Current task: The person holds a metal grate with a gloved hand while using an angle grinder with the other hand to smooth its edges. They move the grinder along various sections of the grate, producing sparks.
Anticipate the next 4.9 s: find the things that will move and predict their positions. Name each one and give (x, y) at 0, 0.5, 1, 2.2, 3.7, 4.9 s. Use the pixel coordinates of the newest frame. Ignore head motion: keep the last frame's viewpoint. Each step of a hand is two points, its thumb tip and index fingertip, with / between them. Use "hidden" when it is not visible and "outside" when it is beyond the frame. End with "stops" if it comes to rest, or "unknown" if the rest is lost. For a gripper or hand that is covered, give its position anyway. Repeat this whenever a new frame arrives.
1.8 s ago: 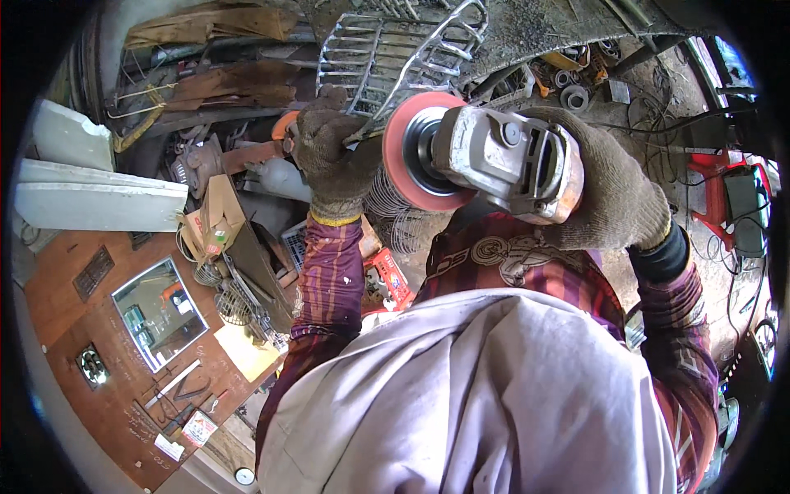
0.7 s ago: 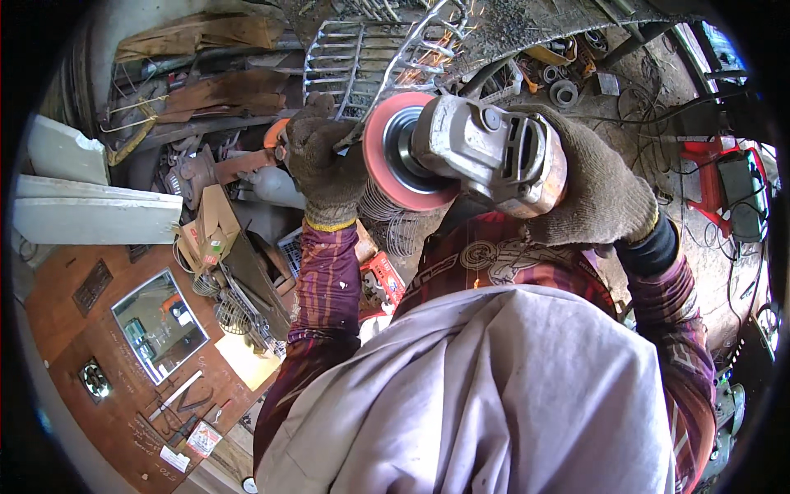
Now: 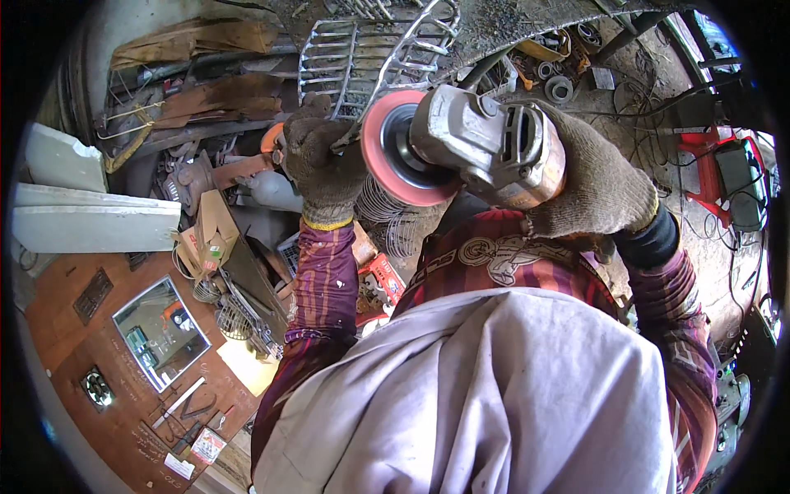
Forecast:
angle grinder with red disc: (476, 146) (473, 144) (474, 148) (532, 117) (513, 104) (513, 112)
curved metal grate: (377, 64) (377, 62) (378, 60) (392, 56) (384, 48) (385, 50)
left hand: (352, 130)/(344, 120) (341, 128)/(336, 112) (340, 124)/(330, 109) (309, 27)/(293, 35) (311, 27)/(297, 35) (291, 31)/(283, 43)
right hand: (523, 227)/(504, 112) (516, 226)/(507, 104) (512, 232)/(506, 111) (549, 206)/(568, 93) (541, 193)/(550, 75) (534, 220)/(548, 87)

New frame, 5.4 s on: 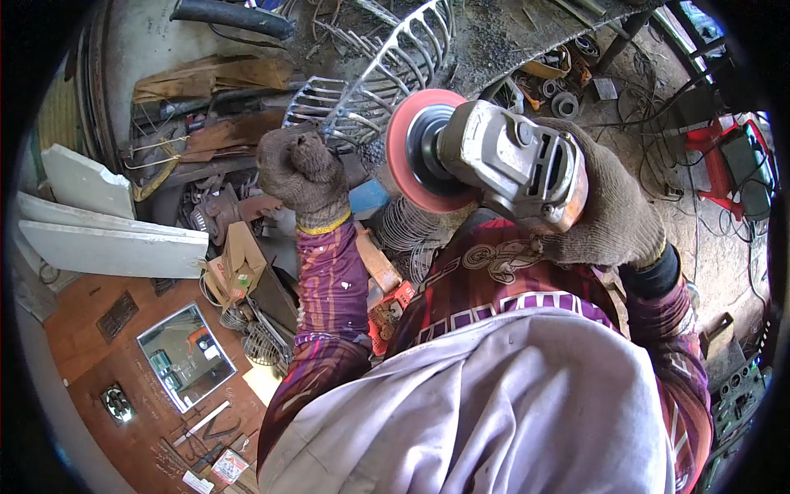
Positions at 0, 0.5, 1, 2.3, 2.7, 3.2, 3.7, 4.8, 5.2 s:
angle grinder with red disc: (497, 159) (492, 181) (477, 184) (482, 177) (491, 183) (482, 181) (478, 175) (483, 184) (476, 183)
curved metal grate: (368, 89) (376, 108) (379, 117) (378, 118) (378, 116) (380, 111) stops
left hand: (309, 128)/(303, 130) (342, 163)/(336, 161) (348, 175)/(344, 171) (361, 185)/(343, 163) (351, 178)/(351, 171) (342, 173)/(345, 166) (344, 174)/(344, 168) (329, 168)/(324, 159) (313, 173)/(322, 162)
right hand: (533, 256)/(531, 129) (534, 260)/(520, 144) (526, 253)/(494, 145) (540, 241)/(492, 156) (549, 261)/(503, 157) (534, 257)/(493, 151) (540, 237)/(491, 145) (533, 270)/(502, 144) (533, 265)/(492, 146)

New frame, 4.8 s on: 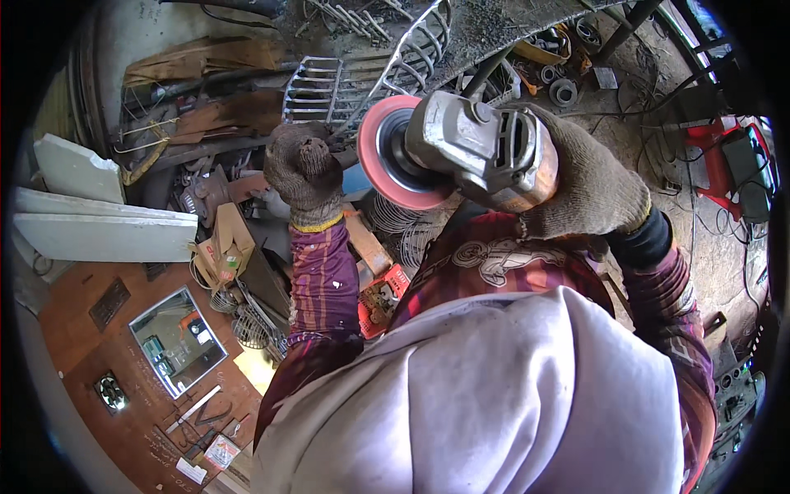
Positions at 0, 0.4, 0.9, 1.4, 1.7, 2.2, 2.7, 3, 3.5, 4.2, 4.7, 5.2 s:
angle grinder with red disc: (469, 151) (461, 149) (450, 158) (445, 156) (447, 152) (449, 153) (455, 136) (502, 130) (525, 127) (514, 122) (523, 117) (549, 120)
curved metal grate: (367, 80) (363, 81) (364, 80) (364, 79) (363, 78) (364, 75) (364, 66) (358, 77) (358, 77) (358, 75) (345, 87) (336, 90)
left hand: (312, 140)/(308, 132) (296, 146)/(306, 135) (296, 151)/(301, 136) (277, 149)/(295, 140) (280, 147)/(299, 137) (297, 135)/(306, 134) (296, 111)/(288, 112) (284, 42)/(266, 53) (320, 8)/(309, 17) (306, 9)/(295, 9) (272, 39)/(267, 43) (245, 52)/(250, 47)
right hand: (523, 244)/(490, 111) (522, 237)/(480, 113) (506, 243)/(474, 117) (498, 235)/(474, 116) (502, 234)/(481, 116) (505, 234)/(477, 106) (506, 213)/(491, 94) (534, 218)/(530, 102) (549, 206)/(555, 110) (540, 202)/(545, 104) (549, 205)/(551, 107) (565, 205)/(571, 114)

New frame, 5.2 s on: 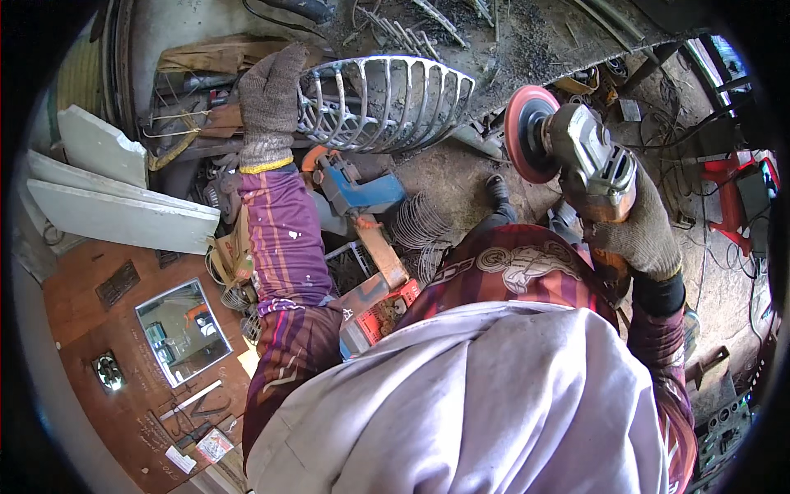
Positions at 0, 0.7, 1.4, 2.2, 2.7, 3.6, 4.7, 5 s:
angle grinder with red disc: (580, 157) (574, 161) (548, 142) (488, 116) (481, 108) (479, 119) (476, 123) (477, 125)
curved metal grate: (380, 105) (393, 86) (385, 80) (379, 85) (371, 83) stops
left hand: (295, 55)/(299, 51) (348, 19)/(331, 37) (321, 53)/(312, 60) (326, 74)/(316, 57) (323, 67)/(314, 51) (310, 74)/(307, 58) unknown
right hand: (588, 238)/(600, 151) (581, 239)/(595, 154) (561, 224)/(576, 128) (513, 194)/(524, 96) (505, 186)/(517, 86) (507, 198)/(514, 94) stops

